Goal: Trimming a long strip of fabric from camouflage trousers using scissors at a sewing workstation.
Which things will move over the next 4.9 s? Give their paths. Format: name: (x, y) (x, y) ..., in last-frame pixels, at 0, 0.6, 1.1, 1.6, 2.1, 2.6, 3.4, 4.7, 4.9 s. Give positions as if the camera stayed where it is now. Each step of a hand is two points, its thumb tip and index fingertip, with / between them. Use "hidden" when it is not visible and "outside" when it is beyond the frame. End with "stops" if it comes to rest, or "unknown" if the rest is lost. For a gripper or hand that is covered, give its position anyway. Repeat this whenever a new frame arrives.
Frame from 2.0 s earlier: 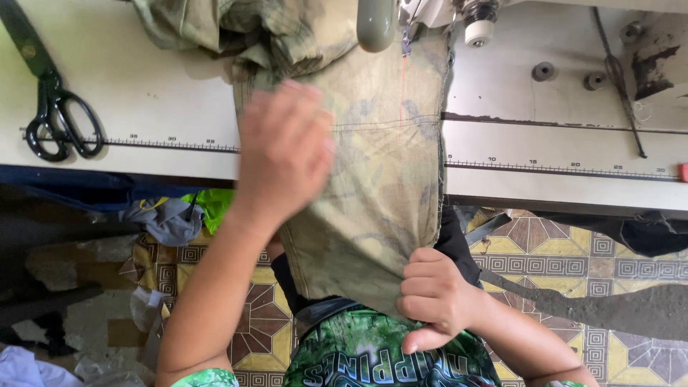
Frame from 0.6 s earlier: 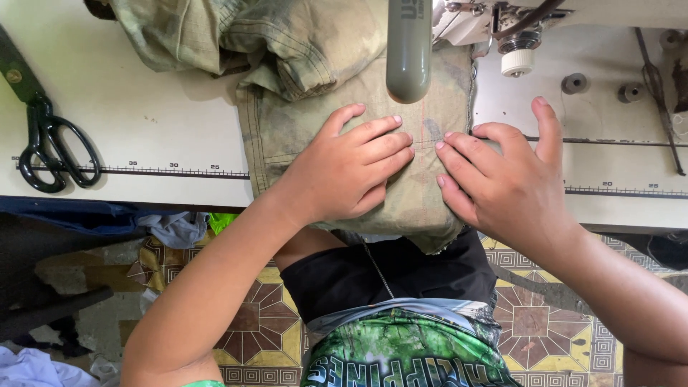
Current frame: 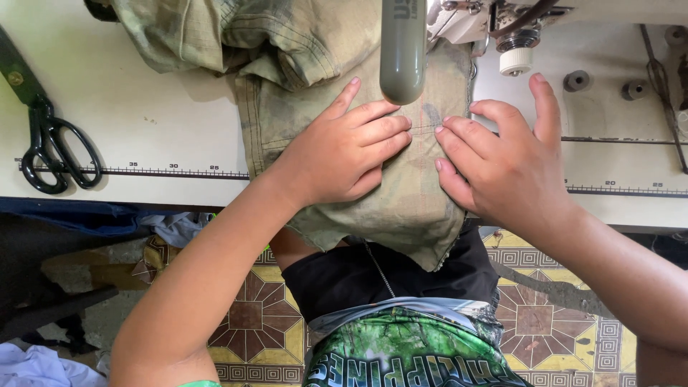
camouflage trousers: (328, 91) (332, 76) (337, 55) (345, 150) (350, 140) (354, 108) (353, 125) (348, 122) (346, 120)
left hand: (380, 164)/(406, 140) (373, 146)/(406, 117) (384, 115)/(386, 114) (374, 90)/(411, 67) (383, 89)/(414, 58) (302, 273)/(273, 230) (313, 244)/(308, 241) (267, 239)/(277, 236) (266, 244)/(284, 243)
right hand: (436, 151)/(441, 135) (437, 132)/(444, 113) (442, 113)/(446, 94) (445, 95)/(458, 69) (452, 84)/(455, 53) (459, 250)/(456, 246) (460, 254)/(451, 255) (479, 186)/(467, 187) (479, 186)/(468, 185)

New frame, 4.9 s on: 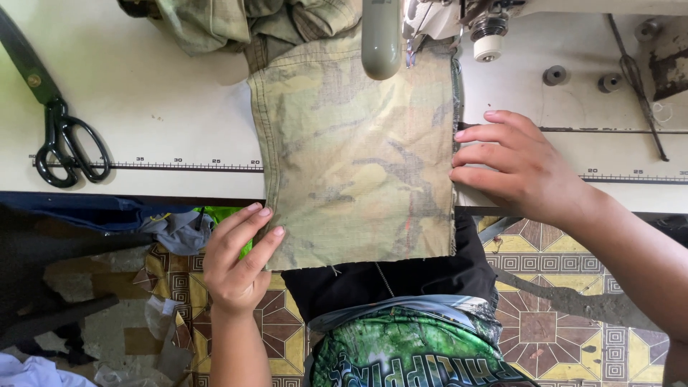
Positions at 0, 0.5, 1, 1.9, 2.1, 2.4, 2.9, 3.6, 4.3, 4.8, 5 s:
camouflage trousers: (339, 113) (335, 115) (332, 113) (335, 107) (325, 95) (316, 94) (314, 92) (331, 110) stops
left hand: (264, 232)/(280, 230) (247, 213)/(285, 203) (271, 142)/(265, 142) (322, 153)/(317, 138) (381, 166)/(392, 150) (366, 170)/(387, 152) (360, 162)/(382, 149) (238, 171)/(221, 160) (283, 139)/(284, 127) (292, 147)/(293, 141) (286, 142)/(284, 135)
right hand: (465, 174)/(455, 174) (456, 178)/(450, 175) (453, 176)/(448, 176) (447, 183)/(444, 184) (448, 177)/(440, 177) (457, 165)/(432, 169) (452, 176)/(439, 177) (447, 178)/(441, 175) stops

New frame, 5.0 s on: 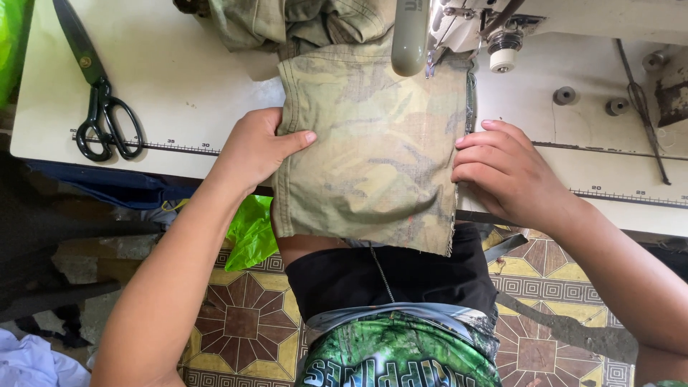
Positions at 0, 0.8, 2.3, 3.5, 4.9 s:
camouflage trousers: (357, 110) (359, 112) (363, 117) (351, 97) (340, 75)
left hand: (312, 137)/(310, 131) (276, 108)/(273, 131) (280, 182)/(269, 204) (400, 189)/(414, 170) (399, 141)/(413, 124)
right hand: (461, 178)/(455, 179) (463, 181)/(456, 181) (477, 206)/(454, 207) (428, 193)/(440, 153) (427, 153)/(446, 104)

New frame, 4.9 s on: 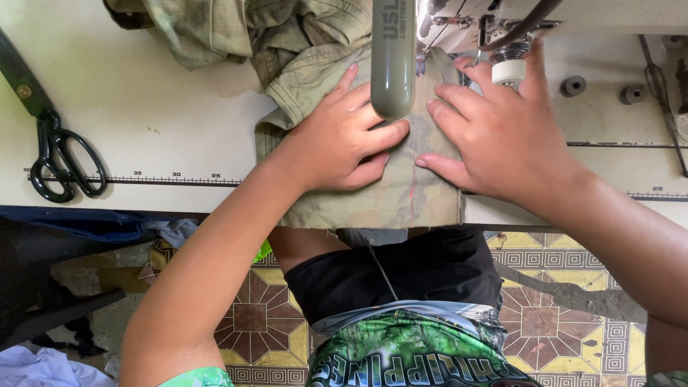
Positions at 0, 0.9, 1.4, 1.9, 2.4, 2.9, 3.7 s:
camouflage trousers: (312, 81) (318, 87) (316, 78) (315, 68) (315, 69) (315, 51) (318, 52)
left hand: (385, 151)/(399, 132) (385, 168)/(400, 150) (387, 147)/(402, 130) (392, 134)/(404, 115) (386, 136)/(400, 124) (397, 102)/(400, 107) (382, 120)/(395, 118)
right hand: (417, 159)/(436, 104) (417, 176)/(430, 145) (421, 157)/(433, 125) (427, 140)/(438, 106) (432, 135)/(440, 136) (433, 109)/(437, 98) (433, 120)/(442, 115)

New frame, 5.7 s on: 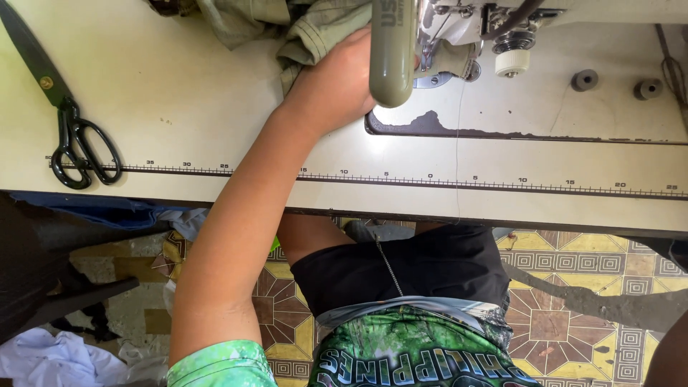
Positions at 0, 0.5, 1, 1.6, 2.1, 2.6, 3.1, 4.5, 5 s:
camouflage trousers: (317, 27) (314, 26) (229, 67) (285, 179) (248, 183) (253, 201) (268, 221) (333, 233) (324, 238)
left hand: (382, 76)/(410, 47) (376, 68)/(404, 37) (299, 67)/(310, 60) (323, 324)/(304, 315) (250, 339)/(246, 327) (269, 344)/(270, 329) (331, 344)/(318, 333) (290, 315)/(292, 303) (256, 344)/(257, 341)

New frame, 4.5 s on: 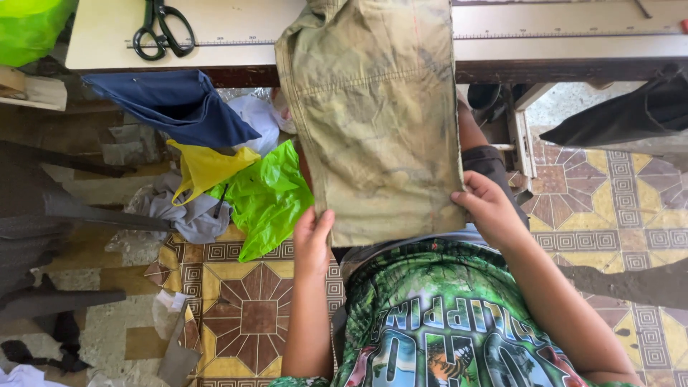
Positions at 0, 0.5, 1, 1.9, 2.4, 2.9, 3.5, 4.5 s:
camouflage trousers: (376, 113) (373, 102) (374, 103) (373, 19) outside (285, 14) (287, 71) (289, 147)
black tailor's scissors: (157, 13) (157, 13) (163, 12) outside outside (274, 91) (329, 280) (361, 283)
left hand: (331, 215)/(331, 207) (312, 197)/(309, 207) (172, 38)/(145, 17) outside outside unknown
right hand: (451, 198)/(447, 188) (420, 155)/(423, 151) (429, 210)/(425, 209) (393, 69)/(405, 27) (313, 35)/outside (387, 152)/(398, 121) (364, 141)/(373, 134) (362, 213)/(370, 213)

